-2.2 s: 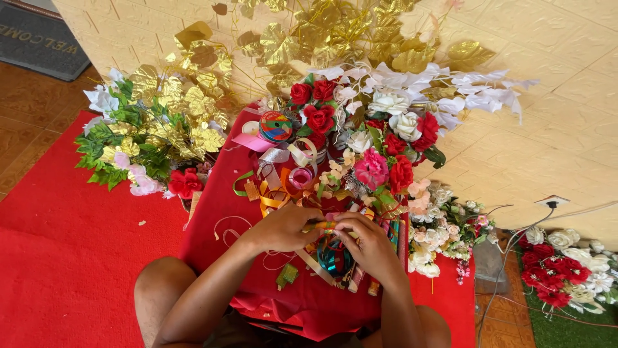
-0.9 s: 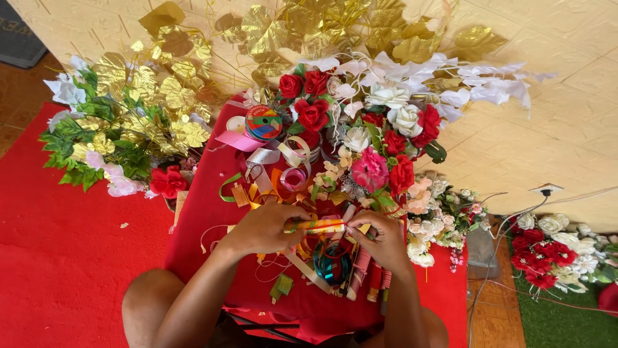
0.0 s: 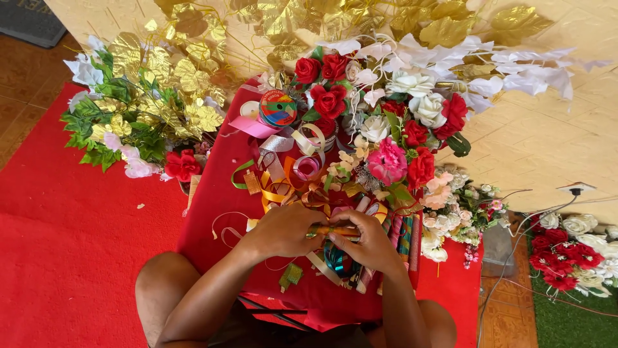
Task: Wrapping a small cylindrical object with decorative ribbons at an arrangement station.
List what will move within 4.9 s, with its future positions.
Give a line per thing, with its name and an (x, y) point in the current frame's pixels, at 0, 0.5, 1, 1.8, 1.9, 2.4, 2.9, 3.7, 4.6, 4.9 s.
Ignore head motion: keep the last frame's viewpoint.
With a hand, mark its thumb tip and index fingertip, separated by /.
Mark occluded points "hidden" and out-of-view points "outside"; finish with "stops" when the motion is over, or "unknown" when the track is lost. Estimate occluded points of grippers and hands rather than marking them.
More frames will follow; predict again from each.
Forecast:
yellow and green ribbon-wrapped tube: (309, 229) (313, 231) (317, 231) (316, 228) (316, 229) (313, 228) (316, 229) (326, 233) (330, 211) (332, 213)
thin red ribbon: hidden hidden hidden hidden hidden hidden hidden (350, 235) (342, 197) (345, 197)
left hand: (321, 240)/(324, 230) (322, 242)/(326, 231) (320, 247)/(331, 229) (325, 243)/(331, 223) (326, 246)/(333, 224) (325, 236)/(330, 225) (325, 240)/(329, 227) (340, 243)/(347, 228) (334, 198)/(335, 188) (340, 200)/(341, 188)
right hand: (329, 236)/(328, 221) (332, 236)/(333, 223) (334, 238)/(337, 227) (333, 236)/(336, 225) (333, 236)/(336, 225) (333, 238)/(336, 226) (334, 236)/(337, 225) (347, 242)/(348, 229) (345, 214)/(353, 202) (339, 215)/(345, 204)

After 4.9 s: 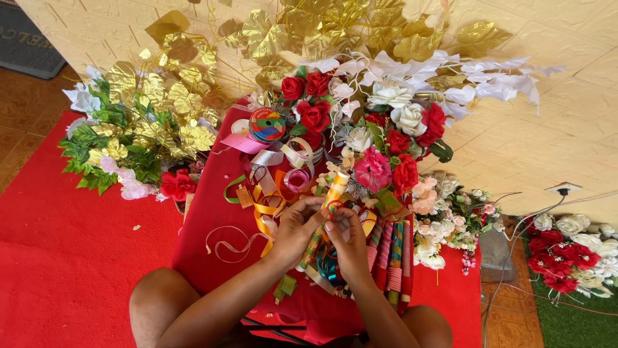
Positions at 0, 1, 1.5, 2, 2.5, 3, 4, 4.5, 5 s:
yellow and green ribbon-wrapped tube: (322, 222) (306, 242) (303, 242) (304, 243) (325, 209) (340, 217) (357, 230) (364, 238) (392, 212)
thin red ribbon: (333, 207) hidden hidden hidden (346, 233) (355, 238) (369, 240) (349, 215) (393, 246)
left hand: (328, 209)/(328, 197) (318, 253)/(322, 239) (309, 252)/(312, 232) (310, 254)/(317, 227) (339, 262)/(340, 264) (342, 247)/(347, 248) (363, 232)/(371, 227) (325, 204)/(331, 196) (359, 280)/(366, 277)
right hand: (328, 224)/(335, 213) (325, 251)/(325, 237) (320, 251)/(313, 236) (321, 249)/(314, 237) (352, 225)/(350, 214) (370, 239)/(369, 224) (368, 243)/(370, 214) (387, 259)/(380, 239) (407, 235)/(414, 218)

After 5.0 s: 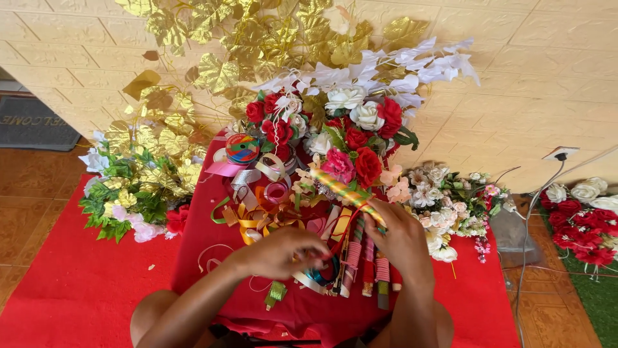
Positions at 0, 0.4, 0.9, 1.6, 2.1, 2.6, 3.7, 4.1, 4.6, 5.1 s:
yellow and green ribbon-wrapped tube: (350, 198) (313, 203) (306, 199) (309, 202) (301, 203) (294, 210) (292, 225) (293, 232) (289, 238) (288, 238)
thin red ribbon: (348, 227) (329, 226) (321, 224) (315, 227) (317, 226) (312, 227) hidden hidden (301, 237) (300, 236)
left hand: (320, 263)/(327, 260) (325, 241)/(323, 231) (317, 238)/(325, 235) (308, 242)/(315, 238) (311, 239)/(315, 234) (301, 225)/(309, 220) (306, 239)/(306, 226) (308, 242)/(306, 233) (298, 248)/(301, 232) (297, 245)/(300, 229)
right hand: (368, 217)/(369, 199) (340, 223)/(340, 207) (332, 217)/(330, 195) (335, 218)/(334, 202) (328, 220)/(326, 207) (322, 223)/(320, 211) (325, 235)/(322, 227) (326, 240)/(323, 232) (315, 246)/(310, 237) (315, 244)/(311, 235)

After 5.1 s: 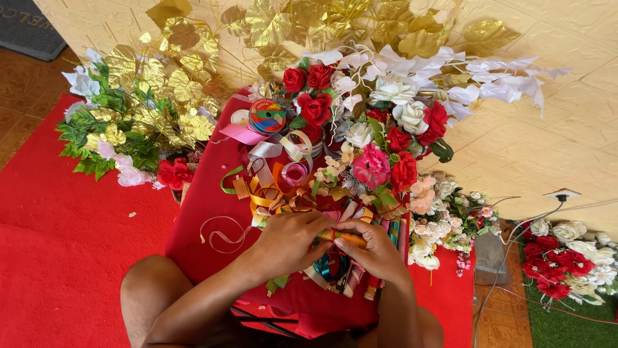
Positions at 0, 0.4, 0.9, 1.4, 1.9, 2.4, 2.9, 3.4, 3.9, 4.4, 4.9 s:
yellow and green ribbon-wrapped tube: (315, 231) (316, 228) (313, 224) (333, 193) (338, 193) (326, 205) (312, 250) (321, 253) (341, 221) (379, 212) (374, 206)
thin red ribbon: (332, 235) (338, 229) (346, 223) (353, 217) (354, 221) (347, 227) (340, 237) (343, 243) (360, 232) (358, 219) (367, 228)
left hand: (327, 244)/(333, 226) (332, 239)/(337, 232) (331, 236)/(336, 233) (348, 241)/(336, 223) (340, 235)/(342, 240) (337, 234)/(337, 237) (335, 231)/(336, 235) (339, 231)/(335, 232) (349, 246)/(356, 240) (323, 214)/(321, 213) (324, 229)/(339, 224)
right hand: (340, 243)/(335, 231) (341, 241)/(336, 227) (338, 237)/(337, 219) (362, 217)/(359, 208) (367, 218)/(367, 209) (360, 226)/(360, 220) (351, 259)/(351, 248) (348, 260)/(353, 246) (363, 235)/(358, 219) (400, 237)/(400, 217) (397, 236)/(401, 216)

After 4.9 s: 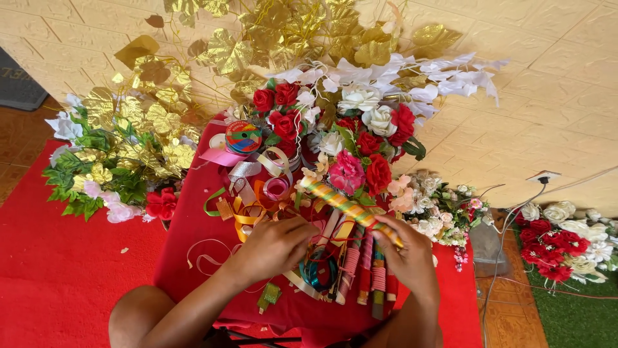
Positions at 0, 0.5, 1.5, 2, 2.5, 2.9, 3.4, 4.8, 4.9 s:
yellow and green ribbon-wrapped tube: (351, 211) (308, 234) (305, 239) (312, 211) (315, 212) (299, 236) (293, 260) (348, 209) (350, 207)
thin red ribbon: (346, 233) (327, 239) (332, 235) (334, 234) (333, 236) (332, 245) (324, 249) (335, 231) (336, 230)
left hand: (304, 240)/(318, 232) (316, 248)/(324, 242) (318, 244)/(323, 247) (325, 244)/(329, 246) (320, 243)/(322, 247) (315, 243)/(322, 239) (317, 235)/(320, 237) (300, 251)/(309, 241) (298, 243)/(303, 231)
right hand: (377, 238)/(379, 217) (329, 249)/(325, 231) (334, 248)/(325, 234) (349, 232)/(344, 217) (350, 230)/(343, 213) (337, 248)/(326, 236) (331, 265)/(322, 247) (367, 231)/(368, 216) (370, 233)/(373, 216)

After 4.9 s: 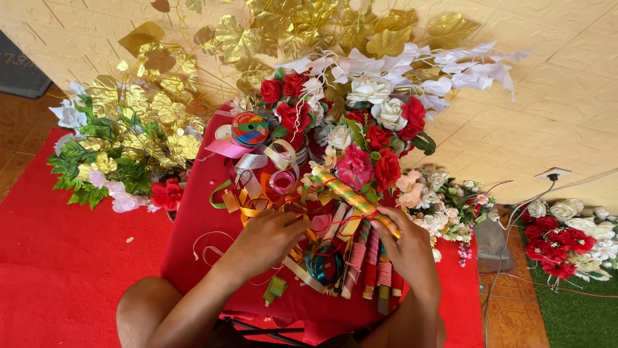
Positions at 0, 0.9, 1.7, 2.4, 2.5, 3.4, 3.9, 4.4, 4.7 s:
yellow and green ribbon-wrapped tube: (356, 201) (332, 225) (314, 243) (309, 234) (308, 232) (294, 215) (288, 211) (293, 212) (302, 217)
thin red ribbon: (342, 224) (341, 236) (334, 246) (330, 253) (330, 253) (332, 212) (313, 211) (319, 214) (322, 217)
left hand: (303, 236)/(309, 224) (311, 235)/(316, 226) (315, 247)/(333, 242) (311, 240)/(334, 241) (312, 240)/(332, 240) (296, 222)/(310, 214) (293, 218)/(304, 204) (298, 219)/(305, 202) (303, 225)/(312, 208)
right hand: (377, 228)/(379, 210) (357, 245)/(354, 226) (339, 259)/(335, 240) (335, 243)/(332, 221) (333, 241)/(332, 216) (362, 208)/(359, 209) (308, 238)/(304, 223) (318, 231)/(312, 235) (322, 227)/(318, 234)

